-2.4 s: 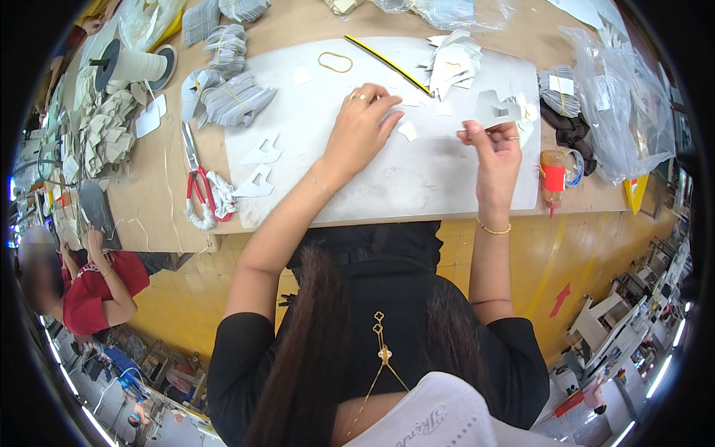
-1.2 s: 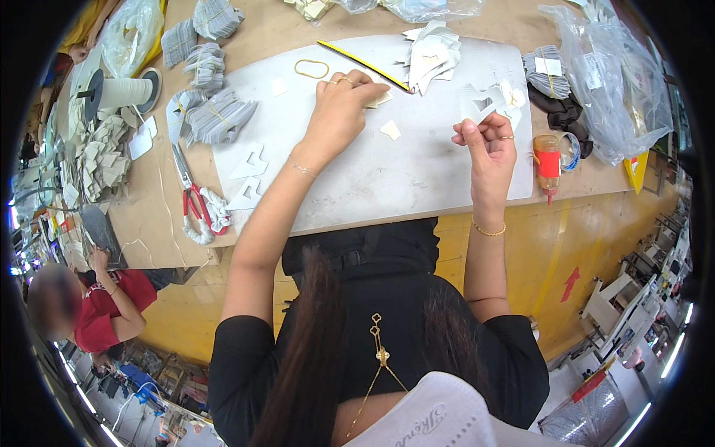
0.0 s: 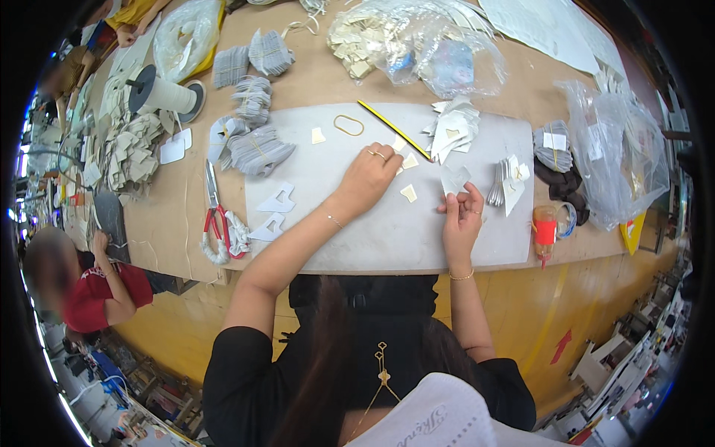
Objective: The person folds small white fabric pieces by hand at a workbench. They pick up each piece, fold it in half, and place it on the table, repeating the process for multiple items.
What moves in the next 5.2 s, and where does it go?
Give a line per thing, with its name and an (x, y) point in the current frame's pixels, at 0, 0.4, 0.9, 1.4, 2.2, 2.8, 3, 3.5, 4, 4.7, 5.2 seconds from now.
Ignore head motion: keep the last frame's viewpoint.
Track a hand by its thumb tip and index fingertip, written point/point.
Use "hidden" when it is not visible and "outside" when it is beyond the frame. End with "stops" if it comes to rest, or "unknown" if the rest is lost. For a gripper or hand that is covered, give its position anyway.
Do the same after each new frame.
small cream fabric piece: (410, 162) (410, 162) (410, 162) (410, 162) (410, 162) (410, 162) (410, 162) (412, 181) hidden hidden hidden
left hand: (390, 169)/(396, 161) (394, 182)/(405, 168) (400, 187)/(410, 175) (393, 157)/(401, 148) (391, 156)/(393, 146) (408, 166)/(392, 131) (425, 182)/(400, 134) (419, 185)/(415, 160) (412, 174)/(403, 178) (407, 7)/(417, 21) outside

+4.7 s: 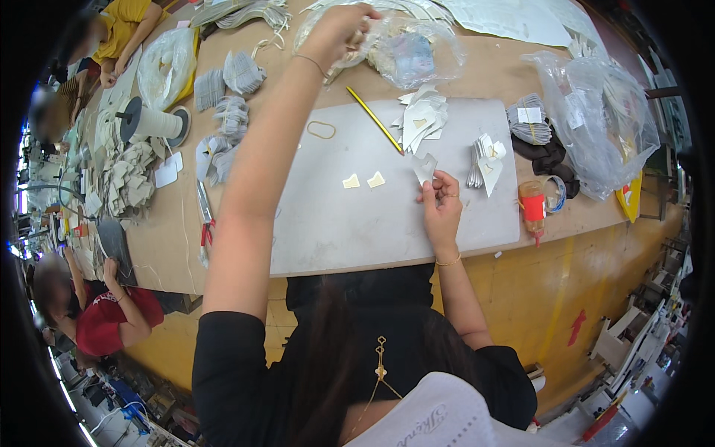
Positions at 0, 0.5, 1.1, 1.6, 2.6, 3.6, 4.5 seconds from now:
small cream fabric piece: (377, 180) (377, 180) (377, 180) (385, 183) (380, 201) hidden hidden
left hand: (361, 9)/(374, 21) outside (358, 196)/(354, 181) (381, 187)/(377, 176) (371, 208)/(369, 195) (293, 115)/(286, 94) (311, 80)/(305, 61)

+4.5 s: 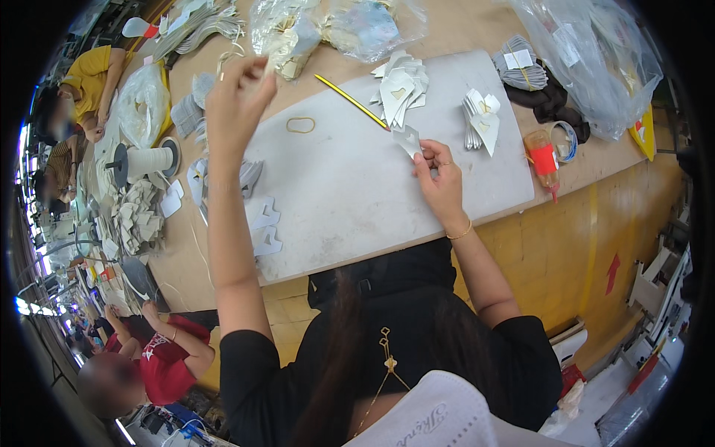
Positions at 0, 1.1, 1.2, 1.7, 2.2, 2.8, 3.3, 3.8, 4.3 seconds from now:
gray notched fabric piece: (407, 140) (406, 141) (405, 142) (404, 142) (428, 134) (430, 139) (414, 141) (417, 138) (401, 151)
clear bag with blue label: (374, 27) (383, 16) (373, 17) (356, 22) (375, 14) (376, 9) (358, 33) stops
small bunch of cream fabric pieces: hidden hidden hidden (375, 7) hidden hidden (363, 8) (348, 166) (341, 177)
left hand: (273, 81)/(261, 64) (388, 24)/(392, 16) (375, 14)/(380, 7) (360, 9)/(356, 8) (391, 7)/(389, 7) (384, 9)/(382, 8) (365, 21)/(362, 30) (343, 168)/(330, 173) (338, 186)/(339, 175)
right hand: (415, 156)/(418, 143) (414, 158)/(418, 144) (413, 158)/(417, 144) (413, 158)/(417, 144) (431, 153)/(437, 139) (436, 154)/(441, 141) (420, 156)/(425, 145) (423, 154)/(427, 141) (409, 164)/(410, 155)

